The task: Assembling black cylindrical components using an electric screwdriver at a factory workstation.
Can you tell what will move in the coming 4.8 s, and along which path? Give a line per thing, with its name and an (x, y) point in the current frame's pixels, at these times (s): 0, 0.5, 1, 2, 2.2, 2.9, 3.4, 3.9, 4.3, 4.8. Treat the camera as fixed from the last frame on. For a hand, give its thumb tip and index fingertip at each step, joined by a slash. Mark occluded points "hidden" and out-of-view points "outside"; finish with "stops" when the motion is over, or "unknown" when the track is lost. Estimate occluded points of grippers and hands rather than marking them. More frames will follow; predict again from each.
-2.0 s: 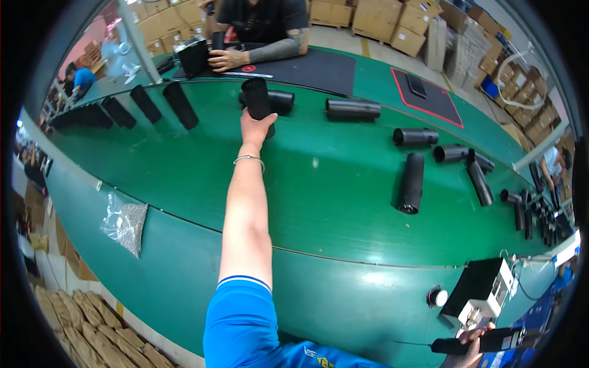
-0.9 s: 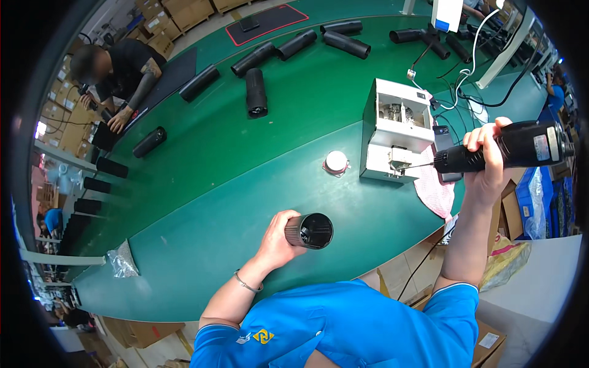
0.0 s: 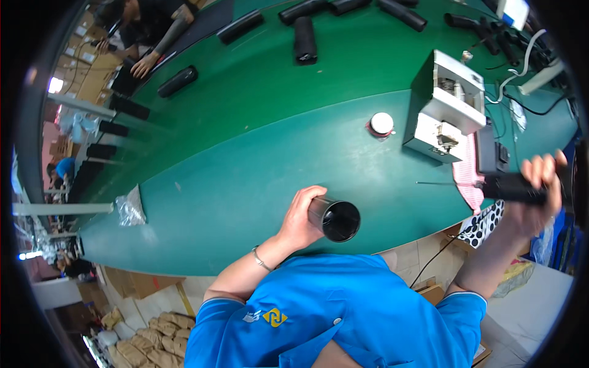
black electric screwdriver: (536, 188) (464, 276) (442, 260) (541, 158) (530, 252) (444, 268) (539, 242) (548, 162) (539, 174) (454, 285)
black ribbed plastic cylinder: (333, 218) (334, 223) (333, 221) (321, 209) (338, 223) (338, 224) (332, 200) (325, 205) (326, 214) (336, 226)
right hand: (549, 181)/(555, 148) (453, 324)/(507, 276) (402, 294)/(447, 243) (542, 150)/(551, 128) unknown

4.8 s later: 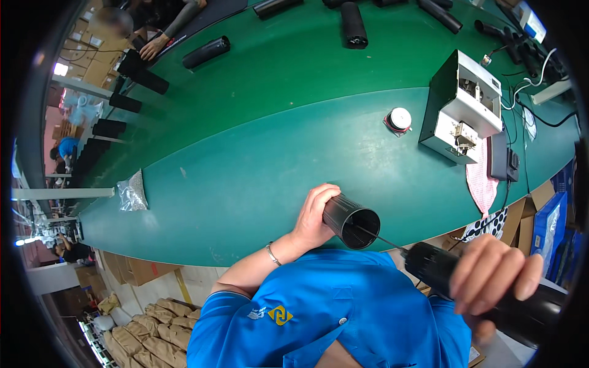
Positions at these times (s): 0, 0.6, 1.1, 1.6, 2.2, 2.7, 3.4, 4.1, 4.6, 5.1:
black electric screwdriver: (484, 291) (469, 287) (568, 205) (547, 224) (476, 287) (453, 297) (486, 223) (457, 209) (434, 170) (404, 140)
black ribbed plastic cylinder: (351, 221) (350, 219) (337, 191) (342, 214) (346, 219) (349, 223) (336, 161) (300, 37) stops
black ribbed plastic cylinder: (152, 81) (152, 81) (152, 81) (152, 81) (152, 81) (152, 81) (152, 81) (152, 81) (152, 81) (134, 62)
left hand: (341, 214)/(338, 191) (344, 212)/(341, 189) (339, 211)/(339, 175) (341, 219)/(332, 184) unknown
right hand: (468, 341)/(523, 295) (425, 319)/(475, 277) unknown

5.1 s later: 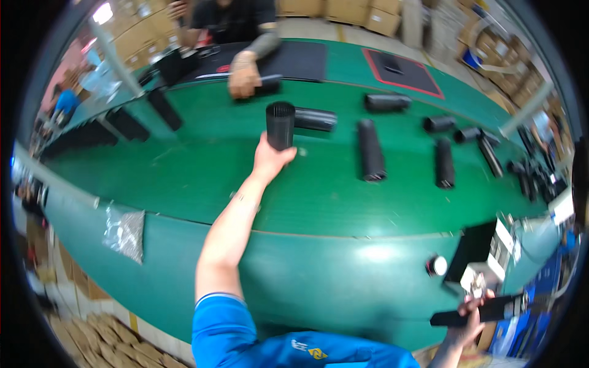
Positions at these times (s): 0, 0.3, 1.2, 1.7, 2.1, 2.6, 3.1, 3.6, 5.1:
black electric screwdriver: (480, 312) (496, 313) (545, 301) (515, 348) (501, 361) (498, 362) (533, 327) (530, 318) (532, 332)
black ribbed plastic cylinder: (281, 126) (419, 295) (431, 328) (414, 344) (417, 345) (419, 344) (424, 332) (419, 341) (423, 330)
left hand: (294, 155)/(280, 141) (396, 304)/(407, 276) (405, 334)/(420, 314) (395, 338)/(408, 322) (398, 338)/(410, 324) (400, 337)/(413, 323) (400, 334)/(414, 313) (397, 340)/(410, 320) (401, 334)/(412, 315)
right hand: (475, 303)/(489, 289) (488, 310)/(501, 296) (544, 296)/(551, 287) unknown

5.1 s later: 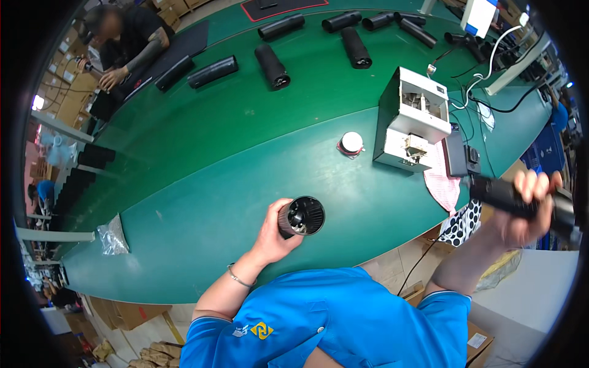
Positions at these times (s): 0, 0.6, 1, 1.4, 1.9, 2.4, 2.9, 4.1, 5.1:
black electric screwdriver: (523, 202) (505, 206) (421, 290) (391, 284) (478, 263) (514, 160) (507, 177) (385, 292) (440, 244)
black ribbed plastic cylinder: (301, 217) (309, 239) (315, 244) (314, 244) (310, 222) (297, 225) (303, 235) hidden (264, 157)
left hand: (302, 232)/(290, 203) (303, 239)/(291, 211) (306, 239)/(296, 219) (306, 238)/(295, 218) (300, 234)/(291, 208) (302, 236)/(289, 205) (309, 242)/(295, 215) unknown
right hand: (540, 203)/(553, 170) (531, 209)/(537, 179) (419, 336)/(465, 295) (361, 318)/(393, 280) (486, 296)/(522, 254) (509, 148)/(518, 126) (520, 170)/(528, 149) (357, 326)/(393, 291) (436, 239)/(448, 204)

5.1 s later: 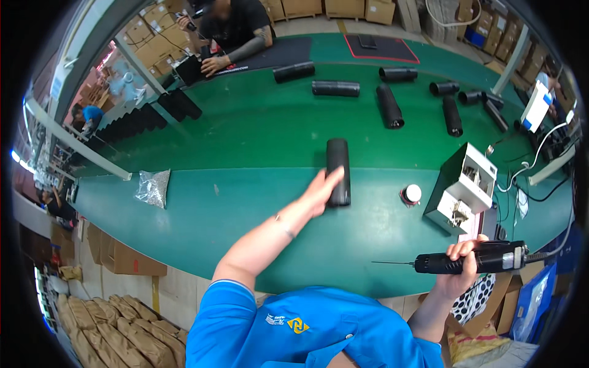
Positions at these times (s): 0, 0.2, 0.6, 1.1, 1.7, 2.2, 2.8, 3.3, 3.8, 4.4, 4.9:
black electric screwdriver: (471, 260) (464, 262) (439, 204) (440, 212) (463, 233) (473, 237) (458, 249) (432, 266) (444, 253) (430, 216) (410, 202)
black ribbed plastic cylinder: (338, 172) (339, 123) (350, 114) stops
black ribbed plastic cylinder: (187, 104) (187, 104) (187, 104) (187, 104) (187, 104) (187, 104) (187, 104) (187, 104) (187, 104) (187, 104) (218, 85)
left hand: (341, 172)/(341, 176) (343, 143)/(337, 141) (363, 210)/(364, 199) (362, 207)/(363, 201) (370, 214)/(372, 212) (382, 216)/(383, 211) (365, 217)/(366, 216) (347, 225)/(348, 225) (330, 202)/(331, 199) (208, 101)/(191, 107) (232, 98)/(225, 96)
right hand: (469, 255)/(481, 233) (456, 253)/(473, 234) (413, 208)/(429, 189) (413, 218)/(431, 202) (443, 242)/(460, 227) (458, 247)/(474, 232) (438, 251)/(454, 246) (419, 254)/(441, 241) (438, 241)/(445, 235) (417, 204)/(419, 203) (399, 195)/(421, 183)

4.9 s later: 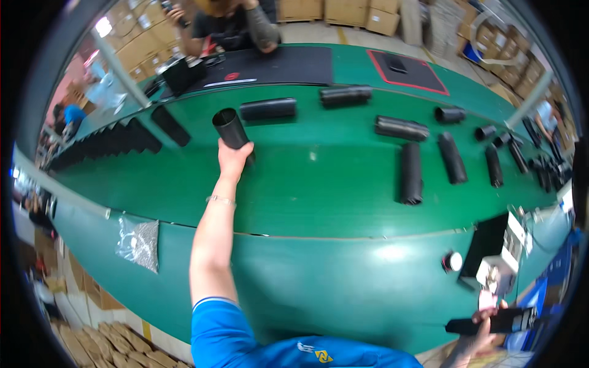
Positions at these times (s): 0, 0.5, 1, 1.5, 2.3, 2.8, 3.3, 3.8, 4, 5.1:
black electric screwdriver: (492, 322) (511, 341) hidden hidden (517, 355) (514, 356) hidden (552, 298) (543, 312) hidden
black ribbed plastic cylinder: (232, 131) (450, 330) (461, 333) (451, 344) (447, 346) (447, 347) (454, 343) (454, 330) (449, 340) hidden
left hand: (249, 145)/(235, 140) (425, 336)/(441, 312) (434, 339)/(449, 319) (428, 339)/(443, 324) (427, 337)/(440, 326) (427, 338)/(439, 327) (431, 337)/(446, 324) (426, 336)/(441, 314) (428, 339)/(439, 320) unknown
right hand: (485, 316)/(501, 302) (502, 345)/(517, 324) unknown

